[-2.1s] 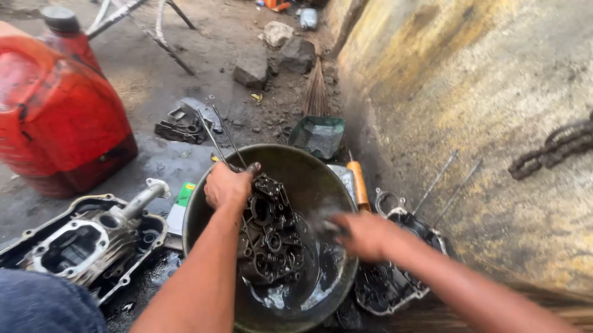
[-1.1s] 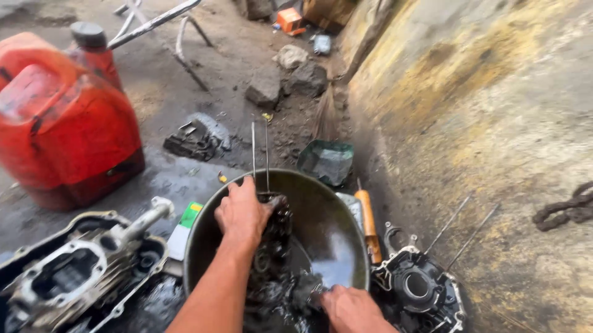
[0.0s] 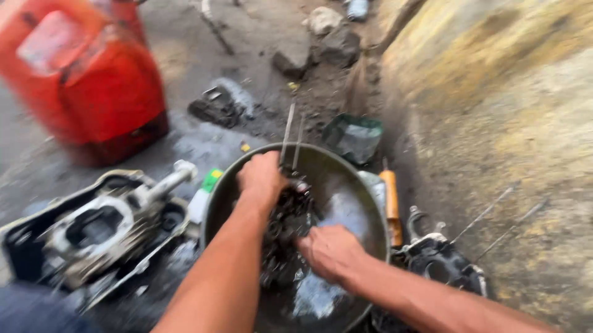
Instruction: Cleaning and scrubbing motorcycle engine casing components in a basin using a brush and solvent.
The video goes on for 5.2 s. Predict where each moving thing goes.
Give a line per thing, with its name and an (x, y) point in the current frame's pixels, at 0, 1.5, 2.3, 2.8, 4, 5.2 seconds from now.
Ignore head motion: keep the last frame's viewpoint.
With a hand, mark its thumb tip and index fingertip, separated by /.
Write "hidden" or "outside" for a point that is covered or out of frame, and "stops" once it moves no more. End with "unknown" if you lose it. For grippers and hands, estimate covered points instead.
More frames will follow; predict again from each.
dark oily crankcase half with two long studs: (283, 229) (275, 216) (275, 220) (275, 223) (269, 220) (274, 224)
paintbrush with teal handle: (298, 239) (300, 223) (304, 228) hidden (291, 241) (329, 236)
left hand: (283, 180)/(275, 165) (279, 171)/(267, 151) (285, 179)/(274, 162) (291, 181)/(273, 158) (294, 185)/(267, 156) (296, 185)/(275, 159)
right hand: (319, 249)/(323, 252) (301, 231)/(318, 237) (320, 231)/(318, 224) (326, 231)/(330, 233) (311, 248)/(302, 227) (341, 243)/(342, 233)

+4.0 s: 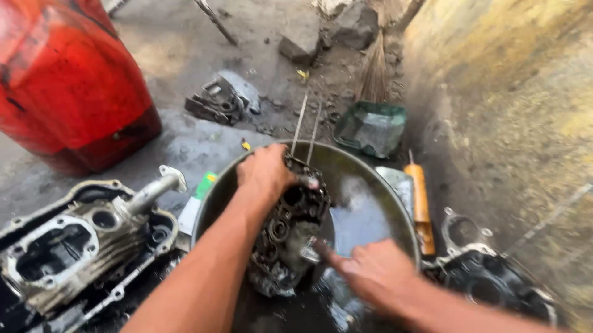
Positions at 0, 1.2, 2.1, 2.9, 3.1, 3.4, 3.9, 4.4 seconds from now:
dark oily crankcase half with two long studs: (287, 227) (293, 232) (294, 231) (296, 235) (293, 229) (293, 233) (300, 227) (300, 230)
paintbrush with teal handle: (313, 250) (358, 243) (347, 274) (321, 251) (322, 237) (320, 243) (326, 233) (333, 242)
left hand: (314, 187)/(283, 154) (316, 186)/(292, 157) (319, 184)/(309, 157) (328, 193)/(309, 154) (314, 181)/(301, 158) (300, 177)/(299, 159) (314, 176)/(307, 154) (314, 177)/(305, 160)
right hand: (337, 258)/(325, 233) (371, 253)/(373, 240) (355, 297)/(364, 277) (327, 266)/(327, 248) (340, 254)/(339, 244) (343, 256)/(319, 223) (357, 243)/(319, 214) (364, 263)/(343, 233)

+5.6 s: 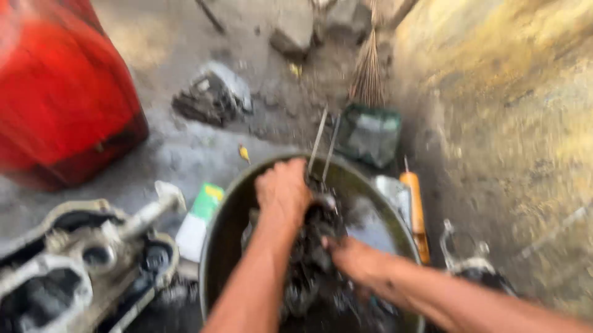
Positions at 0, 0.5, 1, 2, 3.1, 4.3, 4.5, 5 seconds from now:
dark oily crankcase half with two long studs: (301, 250) (304, 242) (301, 249) (300, 252) (292, 249) (306, 239) (301, 249) (302, 257)
paintbrush with teal handle: (329, 254) (323, 254) (327, 270) (331, 256) (318, 254) (374, 267) stops
left hand: (318, 196)/(300, 169) (308, 192)/(300, 173) (310, 200)/(302, 175) (324, 202)/(301, 176) (310, 199)/(303, 177) (335, 215)/(316, 176) (325, 209)/(313, 178) (322, 210)/(310, 181)
right hand: (328, 247)/(332, 250) (318, 255)/(333, 260) (316, 258)/(316, 263) (319, 256)/(318, 258) (309, 259)/(326, 236) unknown

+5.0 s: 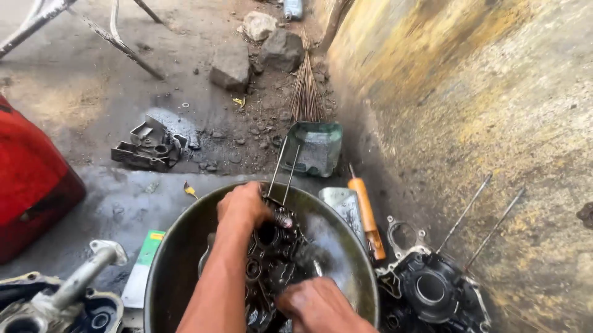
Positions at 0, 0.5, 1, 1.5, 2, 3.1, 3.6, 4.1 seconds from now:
dark oily crankcase half with two long studs: (261, 264) (258, 251) stops
right hand: (302, 311)/(284, 301) (298, 295)/(287, 279) (296, 291)/(293, 287) (295, 280)/(285, 284) (302, 278)/(294, 281) (297, 277)/(289, 275) (298, 281)/(283, 276) (288, 281)/(275, 283)

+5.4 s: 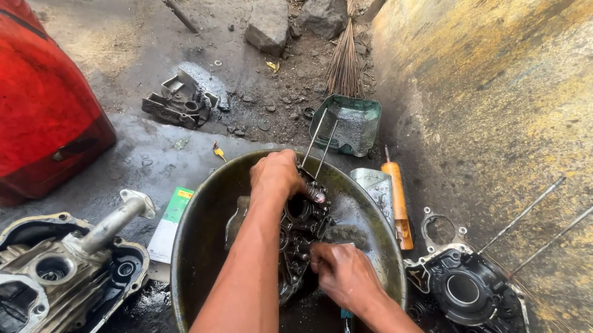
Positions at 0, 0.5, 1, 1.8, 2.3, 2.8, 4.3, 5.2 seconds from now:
dark oily crankcase half with two long studs: (285, 237) (287, 237) (285, 236) (288, 235) (295, 234) (296, 234) (292, 235) (298, 233)
right hand: (327, 267)/(320, 269) (325, 271)/(310, 268) (316, 267)/(307, 263) (325, 268)/(317, 258) (323, 259)/(321, 253) (323, 261)/(313, 253) (330, 266)/(321, 260) (329, 283)/(328, 273)

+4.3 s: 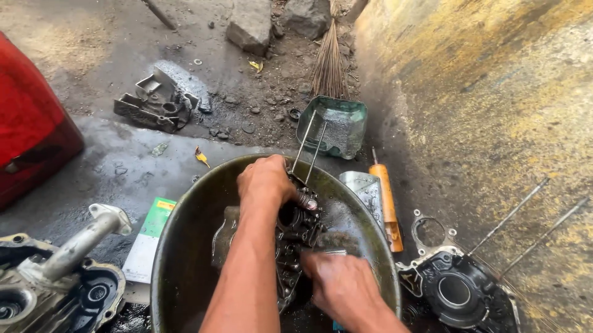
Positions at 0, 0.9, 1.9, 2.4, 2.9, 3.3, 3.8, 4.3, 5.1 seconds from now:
dark oily crankcase half with two long studs: (279, 242) (285, 239) (284, 233) (284, 233) (282, 235) (281, 235) (277, 220) (247, 227) (259, 235)
paintbrush with teal handle: (335, 253) (335, 253) (335, 253) (335, 253) (335, 253) (335, 253) (349, 279) (335, 276) (320, 264)
left hand: (305, 205)/(284, 171) (304, 201)/(288, 172) (330, 209)/(328, 172) (330, 208)/(328, 173) (332, 209)/(326, 173) (328, 208)/(327, 173) (325, 186)/(304, 157) (267, 186)/(250, 142) (270, 209)/(260, 148)
right hand: (318, 274)/(309, 268) (318, 292)/(316, 282) unknown

